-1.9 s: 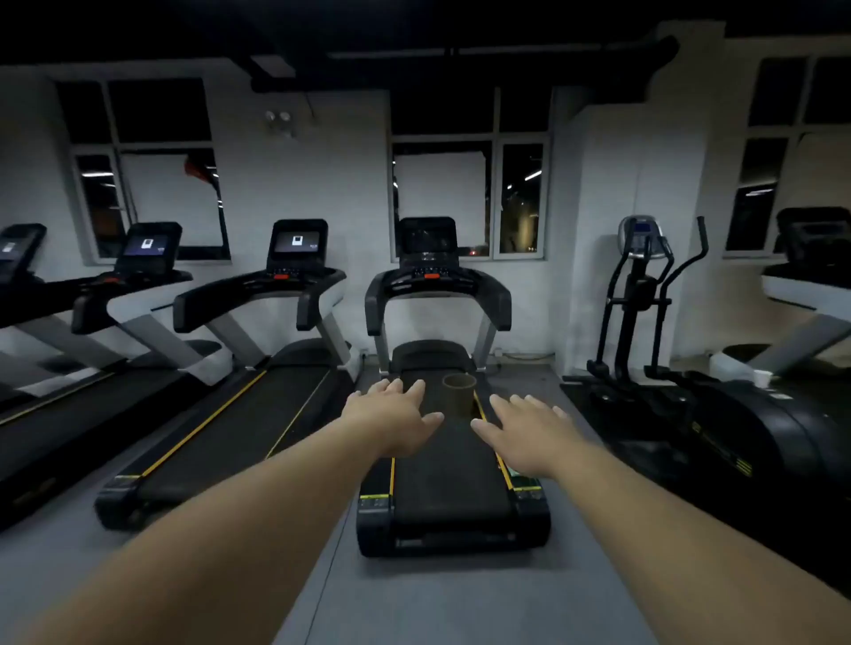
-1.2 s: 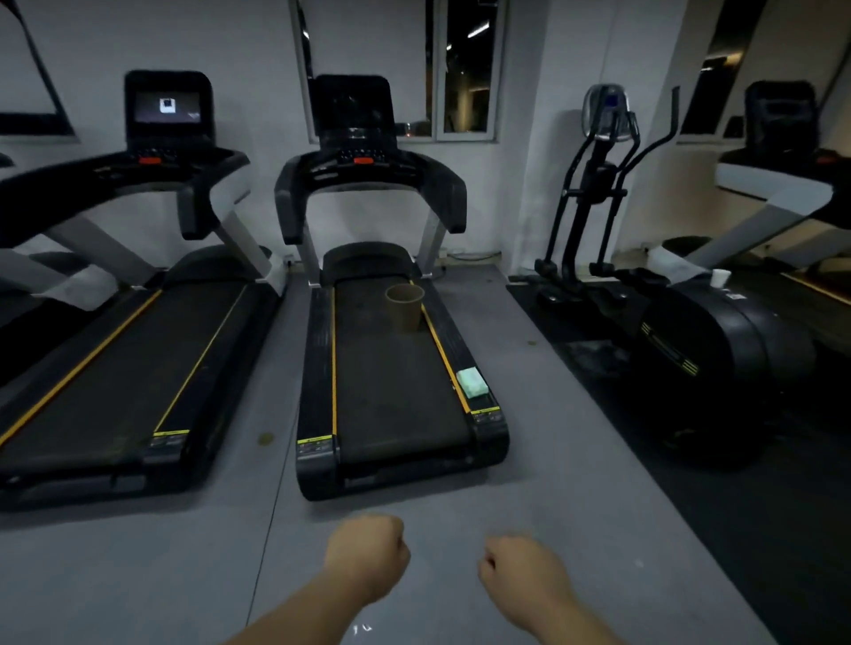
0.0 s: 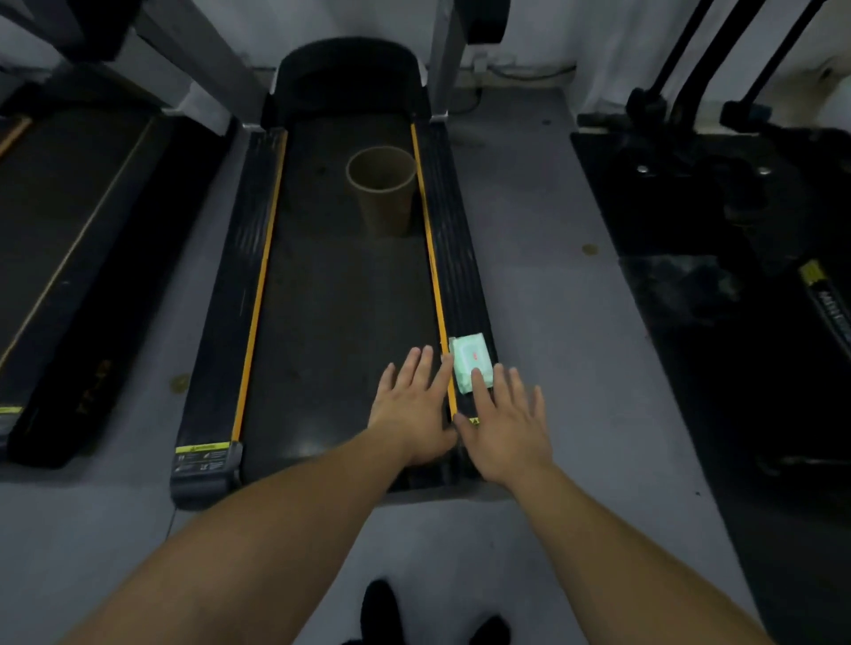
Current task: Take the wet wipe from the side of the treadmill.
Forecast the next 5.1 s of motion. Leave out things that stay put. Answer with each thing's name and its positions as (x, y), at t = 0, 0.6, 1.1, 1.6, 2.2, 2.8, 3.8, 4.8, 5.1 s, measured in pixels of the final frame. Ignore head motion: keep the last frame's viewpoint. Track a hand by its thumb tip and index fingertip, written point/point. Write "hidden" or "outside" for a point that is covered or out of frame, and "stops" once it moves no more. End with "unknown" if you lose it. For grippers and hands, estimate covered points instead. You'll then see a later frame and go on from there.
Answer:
white wet wipe: hidden hidden hidden hidden hidden hidden hidden (478, 342) (508, 344)
left hand: (458, 419)/(446, 349) (469, 392)/(449, 344) (476, 386)/(458, 344) (474, 388)/(456, 346) (475, 388)/(460, 343) (475, 389)/(460, 344) (474, 390)/(460, 345) (474, 390)/(460, 346) (481, 386)/(462, 344)
right hand: (457, 408)/(477, 363) (461, 374)/(474, 358) (467, 356)/(479, 361) (493, 361)/(487, 355) (468, 359)/(469, 355) (476, 356)/(476, 359) (464, 352)/(479, 359) (488, 327)/(487, 332) (528, 328)/(536, 329)

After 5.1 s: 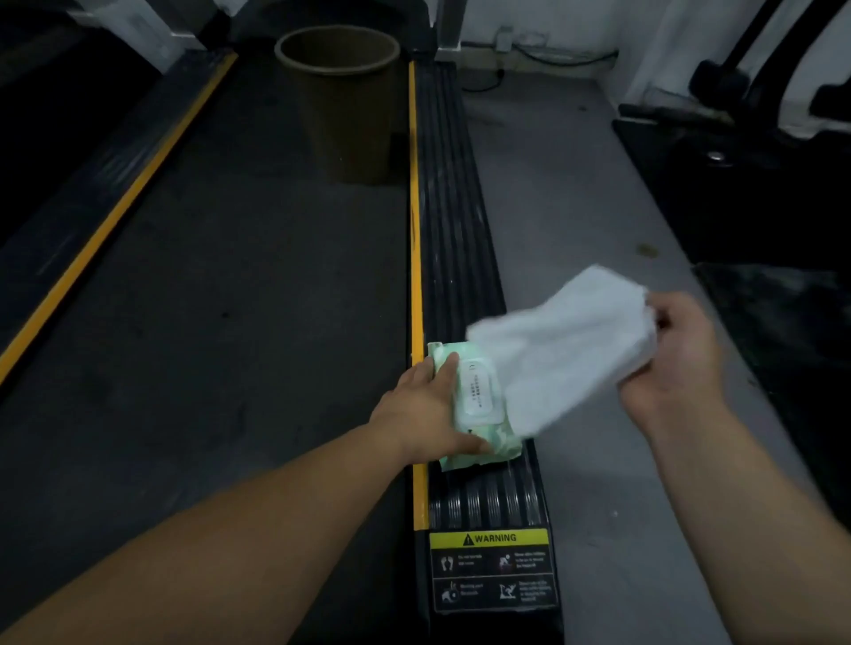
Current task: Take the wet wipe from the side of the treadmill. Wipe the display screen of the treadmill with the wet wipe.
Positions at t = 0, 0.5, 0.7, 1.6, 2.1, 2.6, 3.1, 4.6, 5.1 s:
white wet wipe: (565, 346) (537, 396) (497, 393) outside hidden hidden hidden hidden hidden
green wet wipe pack with flip lid: (476, 403) (471, 400) (471, 399) (491, 255) hidden hidden hidden hidden hidden
left hand: (489, 446)/(452, 348) (484, 435)/(448, 346) (482, 427)/(453, 346) outside unknown
right hand: (626, 302)/(642, 308) (552, 345)/(569, 361) (504, 337)/(505, 353) outside unknown

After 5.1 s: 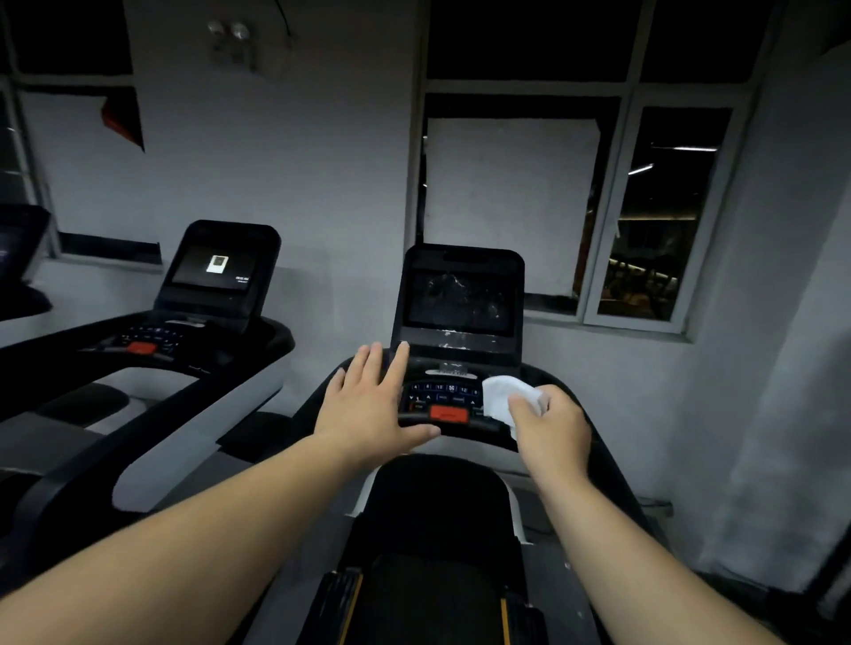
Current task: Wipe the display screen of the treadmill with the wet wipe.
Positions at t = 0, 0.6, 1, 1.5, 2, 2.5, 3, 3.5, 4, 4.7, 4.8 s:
white wet wipe: (509, 399) (468, 346) (460, 327) (438, 317) (434, 310) (436, 289) (419, 294) (420, 283) (439, 285) (454, 286) (471, 287)
left hand: (441, 423)/(405, 336) (398, 347)/(386, 297) (406, 324)/(396, 284) (405, 313)/(398, 282) (406, 320)/(409, 289) (405, 320)/(409, 290) (404, 317)/(407, 288) (403, 316)/(406, 287) (407, 316)/(412, 287) (432, 306)/(431, 279) (431, 308)/(429, 285)
right hand: (523, 408)/(525, 417) (473, 347)/(476, 344) (463, 326)/(460, 324) (442, 315)/(437, 312) (437, 306)/(439, 308) (441, 287)/(443, 286) (413, 304)/(419, 295) (421, 293)/(420, 282) (438, 296)/(437, 287) (453, 298)/(452, 288) (469, 302)/(468, 288)

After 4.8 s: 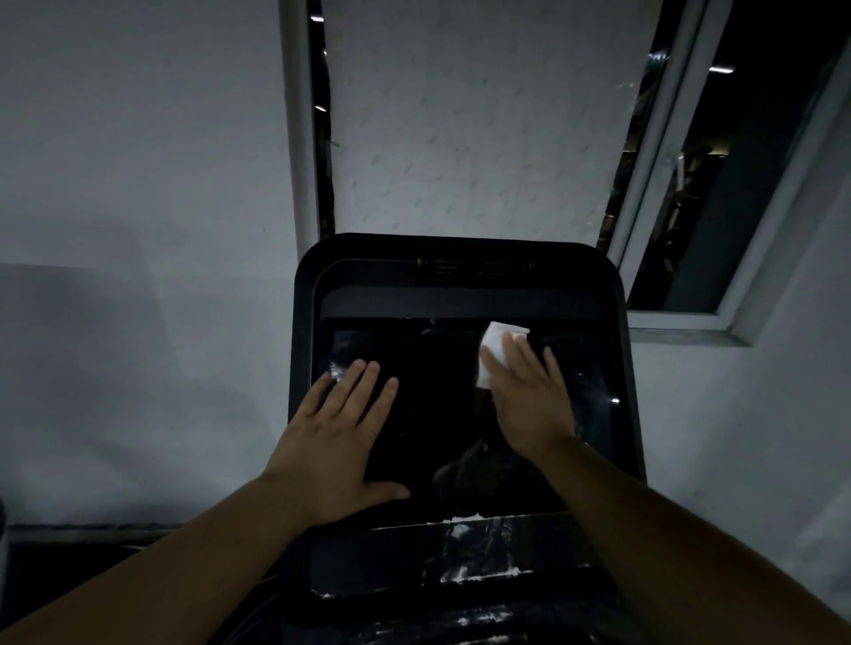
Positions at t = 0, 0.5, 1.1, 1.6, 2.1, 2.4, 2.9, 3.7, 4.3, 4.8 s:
white wet wipe: (500, 351) (517, 356) (513, 370) (575, 366) (555, 351) (556, 352) (568, 378) (562, 348) (546, 342) (538, 355)
left hand: (411, 488)/(388, 379) (300, 514)/(319, 393) (468, 343)/(462, 287) (493, 342)/(493, 307) (454, 325)/(491, 306) (451, 318)/(492, 310) (438, 311)/(491, 312) (452, 320)/(493, 314) stops
right hand: (500, 399)/(490, 353) (505, 395)/(502, 353) (514, 405)/(498, 371) (557, 399)/(561, 360) (551, 385)/(549, 333) (552, 386)/(546, 339) (562, 414)/(561, 367) (545, 372)/(551, 338) (514, 365)/(531, 332) (514, 385)/(525, 346)

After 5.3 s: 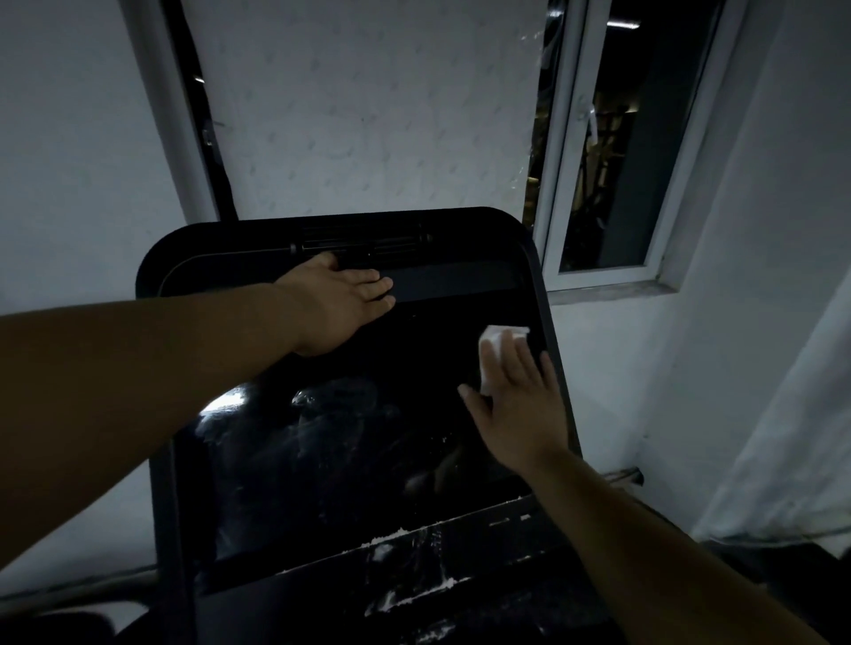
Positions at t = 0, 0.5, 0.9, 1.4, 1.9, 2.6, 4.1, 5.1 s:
white wet wipe: (501, 354) (455, 383) (437, 389) (491, 378) (513, 318) (511, 433) (437, 457) (321, 477)
left hand: (346, 315)/(396, 294) (351, 313)/(397, 292) (352, 315)/(395, 292) (353, 317)/(395, 293) (354, 315)/(396, 292) (346, 325)/(388, 292) (183, 580)/(170, 440) (188, 578)/(182, 455)
right hand: (467, 383)/(488, 340) (426, 429)/(442, 377) (409, 444)/(424, 387) (467, 415)/(480, 366) (487, 353)/(500, 310) (492, 499)/(504, 437) (387, 524)/(425, 451) (261, 555)/(305, 470)

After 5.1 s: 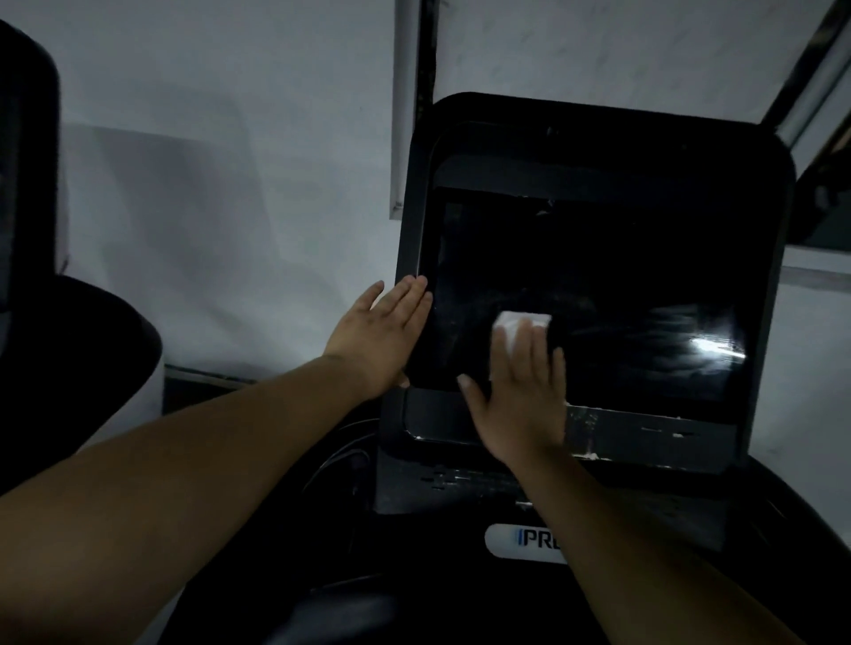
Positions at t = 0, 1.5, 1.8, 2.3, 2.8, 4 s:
white wet wipe: (520, 335) (455, 281) (449, 356) (456, 333) (558, 361) (603, 251)
right hand: (465, 374)/(504, 327) (459, 346)/(446, 291) (461, 425)/(444, 367) (461, 391)/(447, 339) (516, 402)/(547, 354) (549, 277)/(588, 245)

